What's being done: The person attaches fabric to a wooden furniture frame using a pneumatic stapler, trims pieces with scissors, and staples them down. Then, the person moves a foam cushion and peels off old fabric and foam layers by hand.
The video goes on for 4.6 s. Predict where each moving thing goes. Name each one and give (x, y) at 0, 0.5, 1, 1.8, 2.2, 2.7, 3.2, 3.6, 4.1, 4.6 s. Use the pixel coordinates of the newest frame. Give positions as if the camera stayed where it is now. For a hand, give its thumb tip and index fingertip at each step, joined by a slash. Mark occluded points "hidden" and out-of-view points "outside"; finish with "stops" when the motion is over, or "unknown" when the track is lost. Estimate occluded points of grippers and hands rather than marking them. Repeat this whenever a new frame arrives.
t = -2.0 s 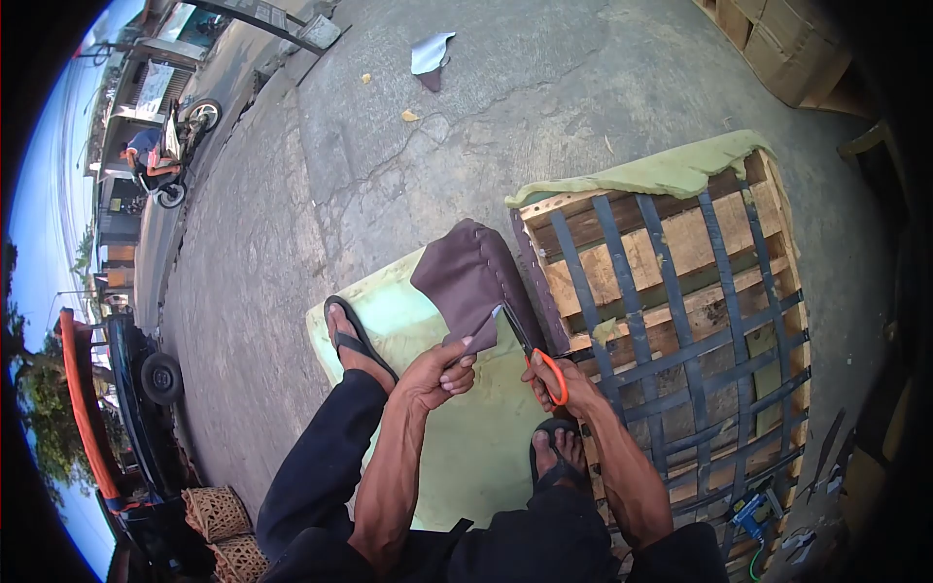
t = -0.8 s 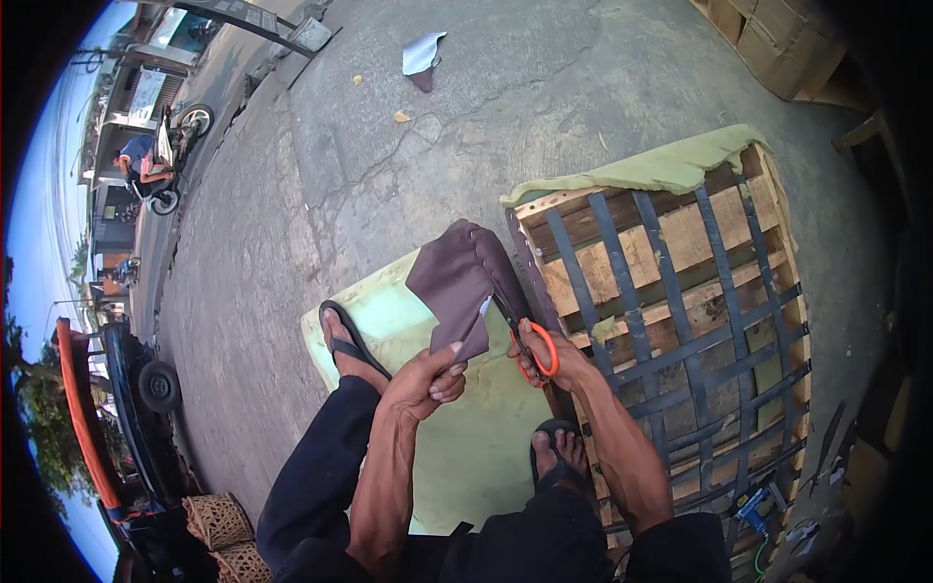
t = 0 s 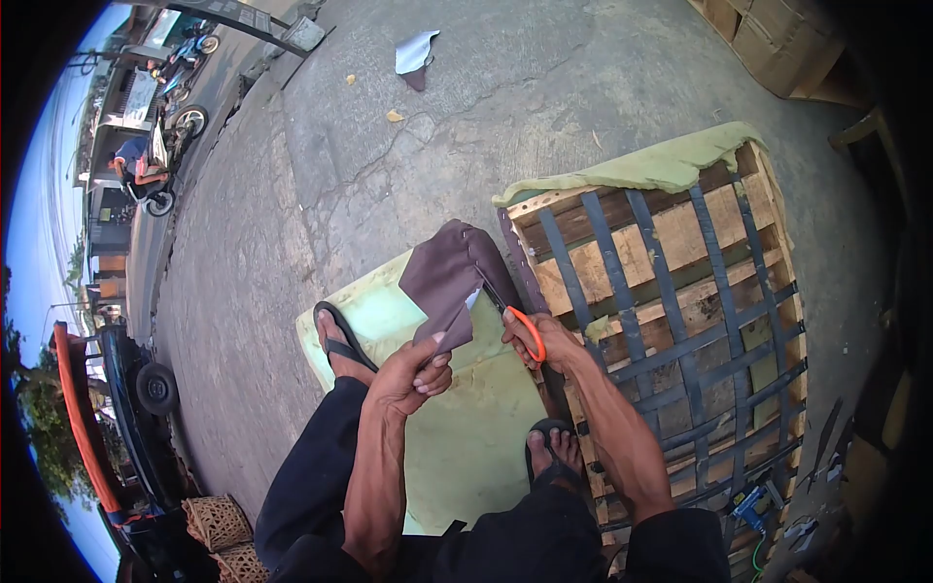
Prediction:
orange-handled scissors: (515, 321) (518, 320) (503, 309) (494, 305) (494, 301) (495, 316) (476, 295) (462, 274) (517, 388) (611, 409)
brown fabric piece with white backing: (440, 287) (433, 289) (420, 287) (415, 285) (398, 285) (433, 252) (441, 242) (436, 242) (493, 244) (817, 480)
left hand: (436, 330)/(434, 360) (416, 326)/(415, 358) (379, 321)/(378, 356) (367, 318)/(368, 350) (334, 306)/(345, 330) (437, 254)/(439, 225) (430, 234)/(435, 230) (425, 232)/(429, 229) (496, 220)/(502, 222) (569, 207)/(569, 193)
right hand: (506, 313)/(510, 345) (509, 311)/(507, 343) (496, 297)/(492, 329) (485, 295)/(480, 328) (486, 291)/(487, 325) (493, 297)/(473, 326) (478, 274)/(452, 306) (469, 254)/(436, 285) (501, 388)/(507, 406) (602, 416)/(610, 420)

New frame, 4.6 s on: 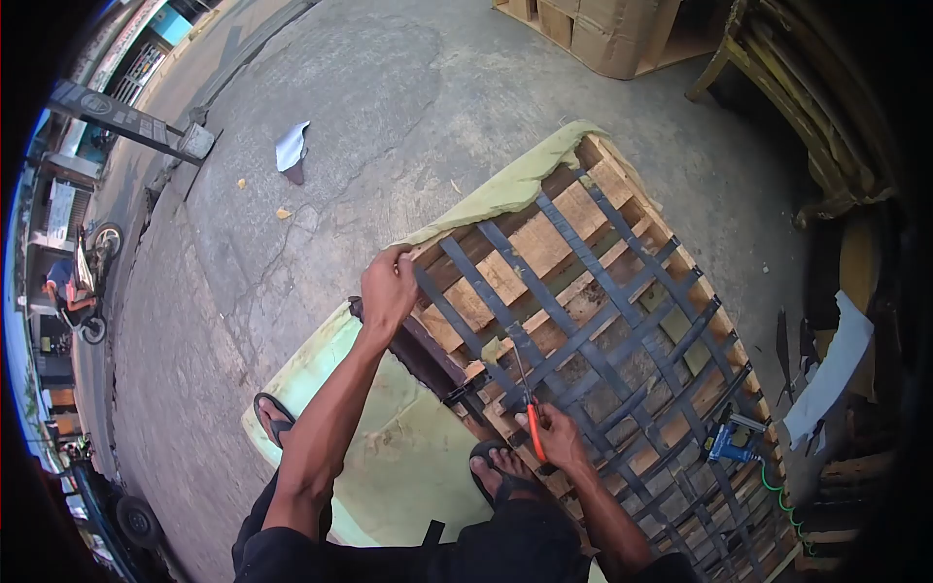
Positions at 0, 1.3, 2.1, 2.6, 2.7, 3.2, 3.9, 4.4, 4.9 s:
orange-handled scissors: (531, 414) (643, 459) stops
blue pneumatic stapler: (735, 442) (731, 437) (361, 293) (344, 303) (344, 305) (393, 314) (451, 279) (433, 253) (425, 261)
left hand: (415, 257)/(417, 245) (347, 305)/(350, 299) (350, 315)/(354, 300) (350, 322)/(351, 302) (351, 323)/(351, 302) (348, 326)/(348, 299) (402, 287)/(396, 259) (409, 292)/(394, 261) (381, 286)/(363, 260)
right hand: (516, 421)/(531, 423) (682, 448)/(688, 433) (368, 309)/(384, 299) (349, 321)/(365, 313) (348, 321)/(364, 313) (398, 333)/(411, 336) (445, 307)/(455, 309) (425, 272)/(443, 267) (423, 280)/(438, 280)

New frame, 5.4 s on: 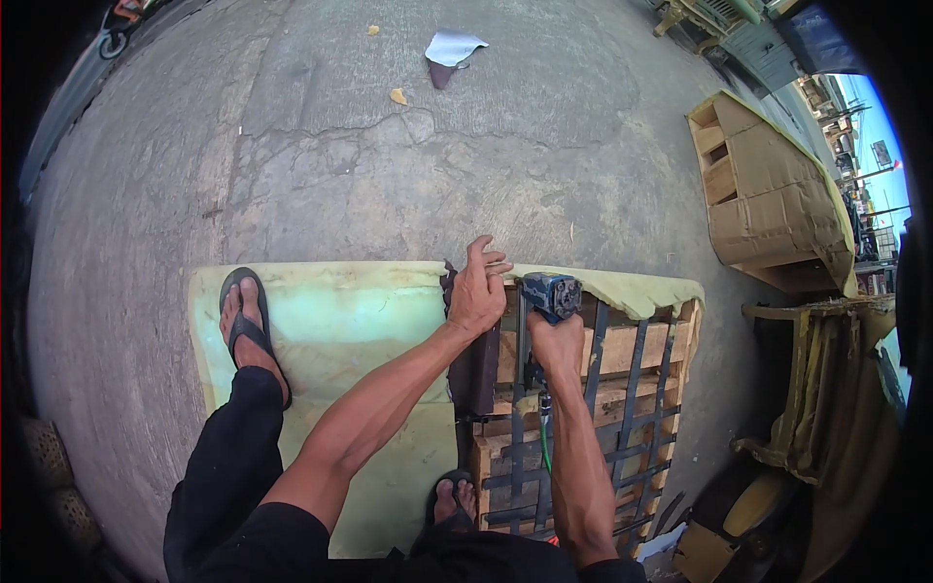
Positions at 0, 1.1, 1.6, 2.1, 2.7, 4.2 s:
orange-handled scissors: (554, 541) (554, 541) (554, 541) (554, 541) (573, 537) hidden
blue pneumatic stapler: (550, 300) (613, 525) (576, 528) outside outside hidden
left hand: (489, 270)/(488, 238) (585, 316)/(605, 283) (443, 145)/(435, 136) (544, 525)/(561, 517) (565, 538)/(558, 529) unknown
right hand: (538, 314)/(541, 317) (601, 533)/(610, 527) (569, 536)/(582, 526) outside outside unknown

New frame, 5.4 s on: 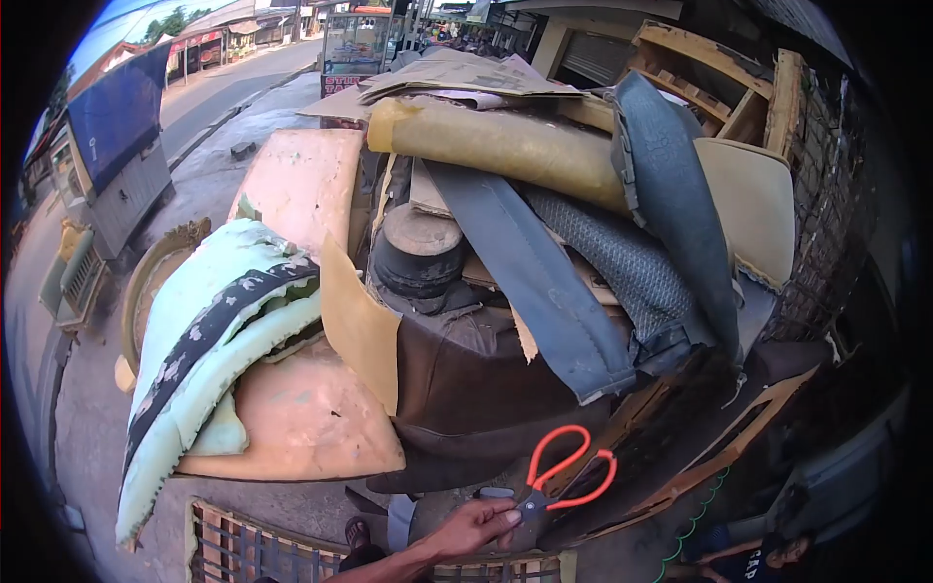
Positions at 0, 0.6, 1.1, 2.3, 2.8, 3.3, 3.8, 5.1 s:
orange-handled scissors: (554, 484) (504, 282) (504, 282) hidden hidden hidden hidden hidden
blue pneumatic stapler: hidden (610, 567) (856, 118) hidden hidden hidden hidden hidden
worn mint-green foam sheet: (211, 343) (211, 343) (211, 343) (170, 349) (92, 464) outside hidden outside
peeling black fabric strip: (204, 335) (204, 335) (204, 335) (204, 320) (132, 299) (96, 503) hidden (506, 575)
left hand: (525, 515)/(524, 530) (383, 420)/(418, 430) (312, 488)/(324, 493) (98, 435)/(94, 423) unknown
right hand: outside/(519, 579) (612, 575)/(622, 555) unknown

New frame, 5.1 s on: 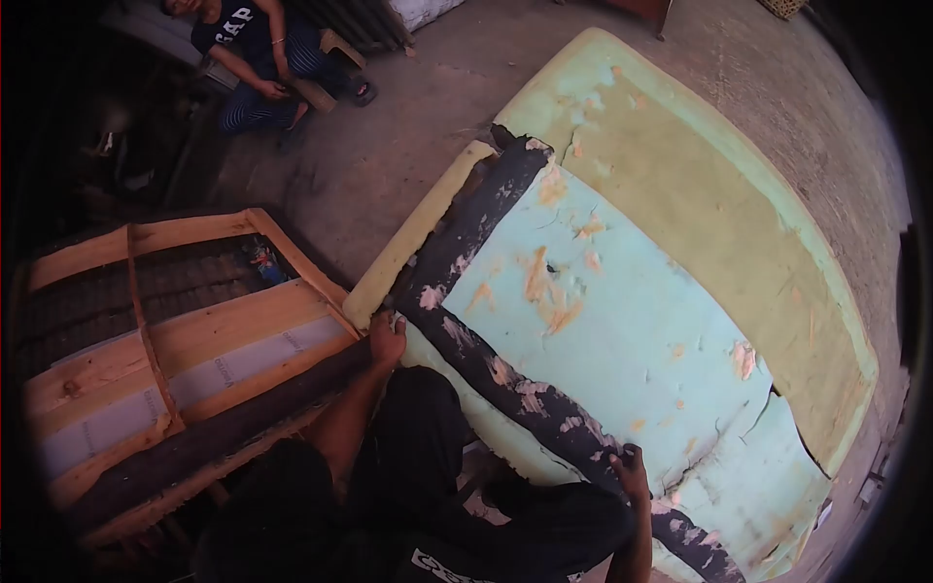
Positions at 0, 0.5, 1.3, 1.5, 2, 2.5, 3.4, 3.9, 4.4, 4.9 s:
worn mint-green foam sheet: (598, 335) (595, 309) (472, 361) (454, 389) (497, 412) (498, 414) (507, 431) (505, 414) (510, 455) (485, 462)
peeling black fabric strip: (459, 350) (467, 359) (417, 367) (422, 379) (444, 398) (455, 371) (515, 348) (444, 390) (444, 415) (500, 407)
left hand: (404, 321)/(394, 311) (421, 309)/(398, 308) (387, 332)/(384, 313) (392, 342)/(396, 323) (421, 353)/(420, 338) (403, 344)/(404, 338) (371, 328)/(374, 322) (414, 326)/(398, 284) (468, 368)/(455, 350) (418, 335)/(416, 324)
right hand: (611, 458)/(624, 450) (603, 449)/(624, 446) (432, 357)/(433, 343) (398, 344)/(400, 329) (429, 357)/(431, 344) (467, 337)/(473, 328) (576, 312)/(577, 313) (439, 399)/(450, 394) (438, 416)/(465, 400) (570, 370)/(578, 376)

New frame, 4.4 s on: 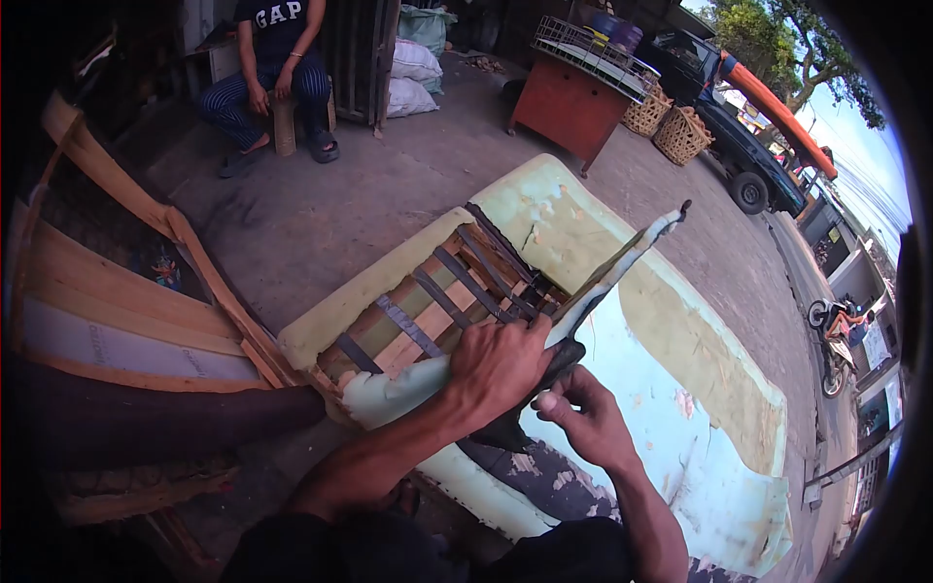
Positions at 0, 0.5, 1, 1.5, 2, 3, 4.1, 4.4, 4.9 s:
worn mint-green foam sheet: (641, 415) (617, 435) (609, 424) (607, 420) (617, 426) (601, 395) (529, 408) (541, 405) (537, 410)
peeling black fabric strip: (513, 430) (558, 421) (548, 433) (500, 433) (525, 439) (496, 464) (519, 491) (577, 512) (570, 492)
left hand: (554, 352)/(536, 336) (513, 303)/(506, 295) (491, 330)/(464, 326) (462, 308)/(450, 262) (520, 286)/(513, 277) (524, 388)/(545, 321) (439, 425)/(446, 398) (442, 428)/(447, 401) (529, 487)/(543, 461)
right hand: (544, 403)/(552, 393) (637, 348)/(640, 356) (609, 380)/(635, 340) (593, 296)/(587, 287) (658, 317)/(653, 326) (630, 438)/(636, 431) (528, 491)/(530, 501) (597, 519)/(599, 523) (580, 464)/(583, 464)

